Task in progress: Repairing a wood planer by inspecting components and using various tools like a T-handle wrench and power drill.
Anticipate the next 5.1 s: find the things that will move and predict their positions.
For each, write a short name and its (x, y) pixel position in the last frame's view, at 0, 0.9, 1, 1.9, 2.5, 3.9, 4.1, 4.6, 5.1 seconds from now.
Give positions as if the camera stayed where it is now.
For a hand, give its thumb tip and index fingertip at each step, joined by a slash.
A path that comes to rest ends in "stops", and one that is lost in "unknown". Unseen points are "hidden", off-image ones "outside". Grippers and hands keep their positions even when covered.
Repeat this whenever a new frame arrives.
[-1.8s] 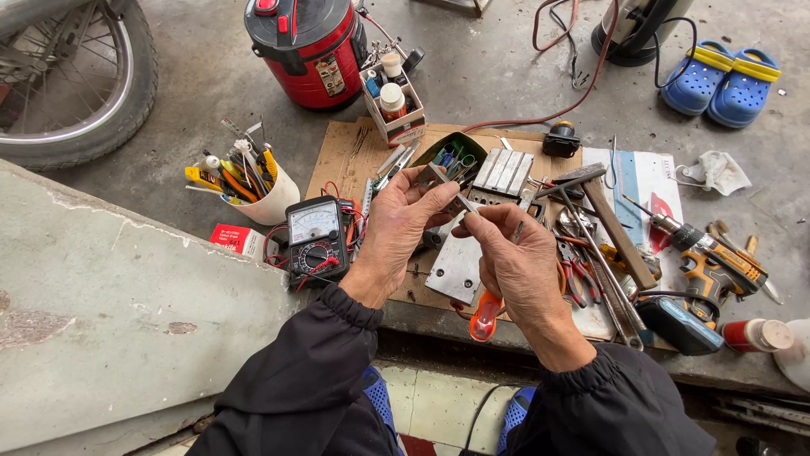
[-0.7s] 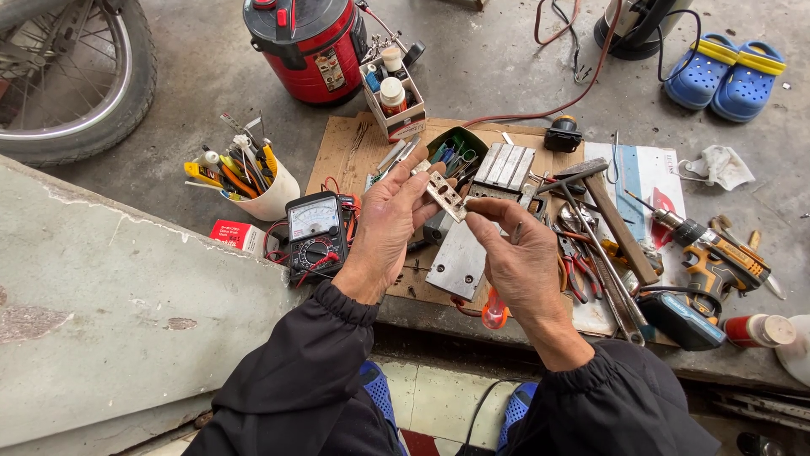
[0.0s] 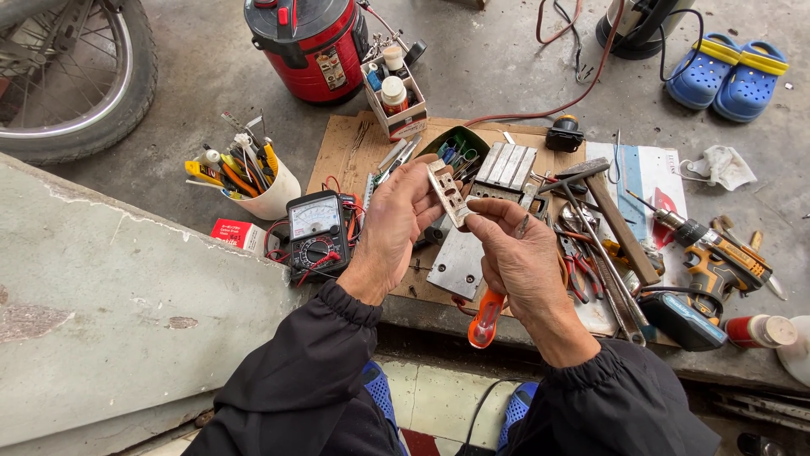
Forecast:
slotted metal planer blade: (448, 194) (471, 217) (476, 211) (475, 203) (476, 207) (458, 204) (458, 205) (457, 206) (461, 212)
orange-handled screwdriver: (491, 304) (505, 297) (503, 293) (501, 293) (504, 295) (504, 299) stops
left hand: (423, 169)/(433, 155) (471, 213)/(469, 183) (469, 211)/(461, 171) (462, 206)/(444, 159) (455, 198)/(438, 164) (449, 200)/(445, 178) (449, 199)/(442, 180) (450, 200)/(445, 180) (454, 202)/(452, 180)
right hand: (474, 216)/(475, 205) (492, 200)/(490, 210) (501, 197)/(500, 205) (505, 201)/(503, 196) (501, 205)/(502, 203) (491, 210)/(488, 213) (487, 214)/(484, 213) (483, 213)/(482, 216) (480, 215)/(486, 222)

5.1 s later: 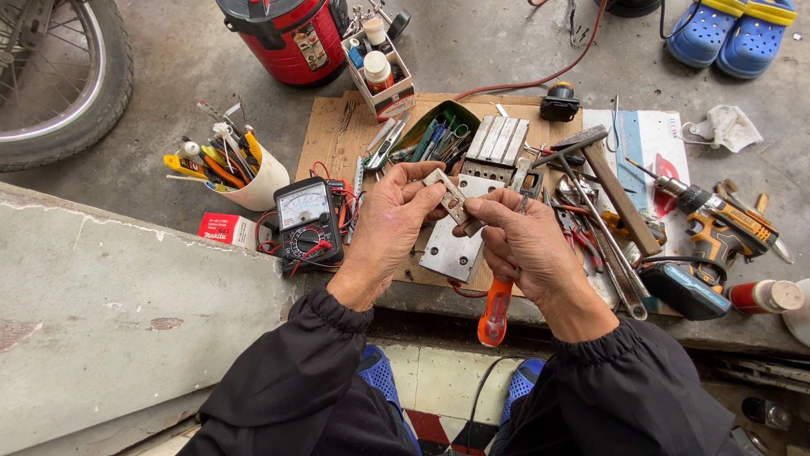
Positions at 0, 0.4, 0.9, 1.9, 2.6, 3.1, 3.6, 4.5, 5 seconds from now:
slotted metal planer blade: (451, 199) (455, 202) (461, 206) (461, 185) (443, 186) (442, 185) (456, 179) (445, 232) (423, 352)
orange-handled screwdriver: (500, 291) (503, 292) (503, 293) (496, 292) (493, 295) (490, 291) (495, 283) (556, 263) (546, 244)
left hand: (442, 188)/(440, 165) (443, 189)/(445, 168) (451, 193)/(454, 170) (466, 196)/(467, 179) (435, 170)/(433, 157) (421, 175)/(420, 159) (432, 178)/(433, 154) (420, 237)/(416, 227) (398, 361)/(398, 340)
right hand: (471, 202)/(477, 208) (471, 200)/(481, 212) (472, 195)/(486, 216) (479, 193)/(467, 197) (472, 183)/(456, 201) (478, 194)/(471, 203) (497, 185)/(486, 188) (561, 205)/(563, 212) (473, 340)/(465, 327)

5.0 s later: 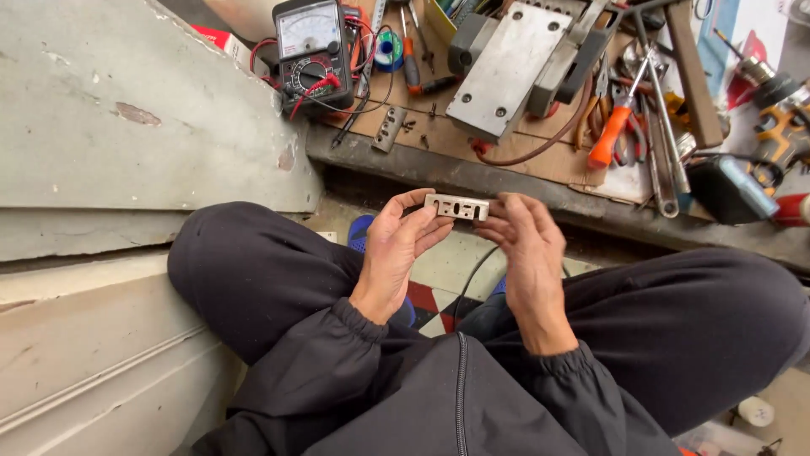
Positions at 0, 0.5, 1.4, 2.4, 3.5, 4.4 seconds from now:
right hand: (516, 201)/(504, 193) (483, 211)/(482, 205) (483, 207)/(481, 202) (484, 208)/(484, 201) (485, 208)/(487, 199) (488, 206)/(493, 191)

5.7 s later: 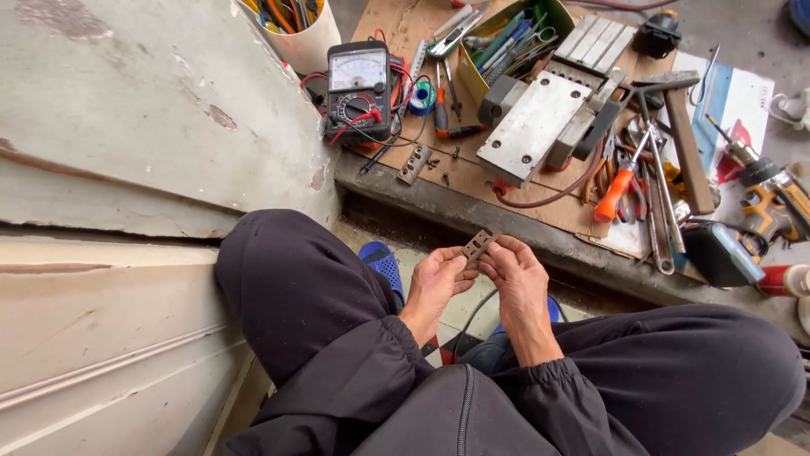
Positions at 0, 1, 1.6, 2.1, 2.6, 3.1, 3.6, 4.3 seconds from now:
electric wood planer: (554, 103) (554, 103) (579, 90) (575, 76) (579, 74) (579, 76) (588, 68) (588, 68)
left hand: (464, 260)/(466, 253) (454, 194)/(450, 178) (529, 136)/(501, 144) (528, 134)/(511, 140) (524, 140)/(511, 142) (520, 146)/(510, 147) (520, 144)/(519, 152) (519, 143)/(515, 153)
right hand: (494, 247)/(499, 239) (534, 248)/(517, 248) (627, 132)/(632, 128) (611, 99)/(618, 95) (621, 92)/(619, 94) (627, 82)/(620, 101) stops

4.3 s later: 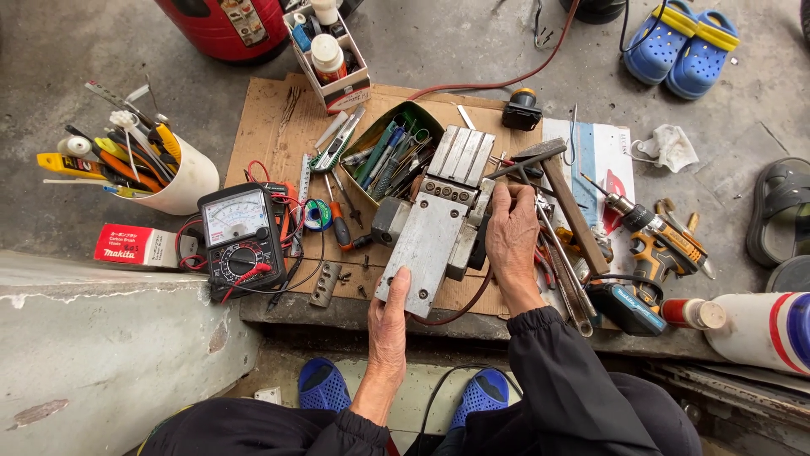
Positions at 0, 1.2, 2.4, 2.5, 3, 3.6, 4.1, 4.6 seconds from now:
electric wood planer: (440, 215) (434, 220) (411, 235) (420, 237) (449, 225) (433, 222) (442, 222) (443, 217)
left hand: (404, 280)/(411, 271) (441, 208)/(415, 181) (404, 219)/(383, 201) (412, 223)/(389, 204) (444, 228)/(414, 195) (442, 230)/(398, 194) (457, 229)/(410, 200) (457, 224)/(404, 205)
right hand: (500, 188)/(497, 197) (504, 268)/(526, 263) (427, 243)/(450, 229) (438, 245)/(453, 234) (493, 218)/(498, 204) (508, 203)/(544, 180) (664, 331)/(653, 337) (555, 255)/(560, 247)

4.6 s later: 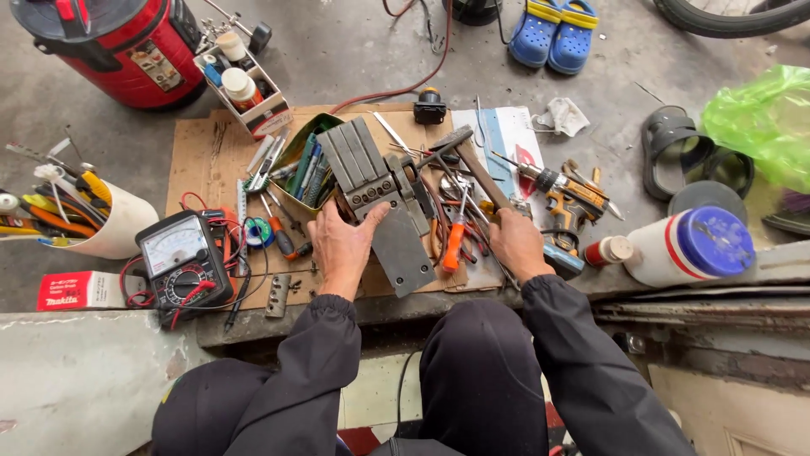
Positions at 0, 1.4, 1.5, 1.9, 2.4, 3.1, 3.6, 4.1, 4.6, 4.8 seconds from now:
electric wood planer: (378, 206) (392, 204) (391, 205) (392, 204) (398, 202) (397, 196) (393, 208) stops
T-handle socket wrench: (480, 212) (495, 146) (496, 145) (491, 138) (478, 134) (479, 117) (501, 106) (531, 121) (534, 129) (531, 134)
left hand: (389, 208)/(341, 203) (384, 197)/(343, 204) (384, 196)/(345, 207) (385, 196)/(348, 211) (383, 202)/(352, 211) (356, 177)/(347, 187) (409, 176)/(411, 170) (432, 178)/(437, 170) (451, 173)/(448, 161) (439, 176)/(457, 164)
right hand: (492, 224)/(498, 217) (408, 168)/(409, 170) (415, 164)/(415, 166) (421, 157)/(421, 157) (416, 161)/(415, 158) (421, 147)/(419, 140) (447, 119)/(447, 116) (501, 105)/(505, 98) (507, 105)/(515, 98) (500, 104)/(515, 93)

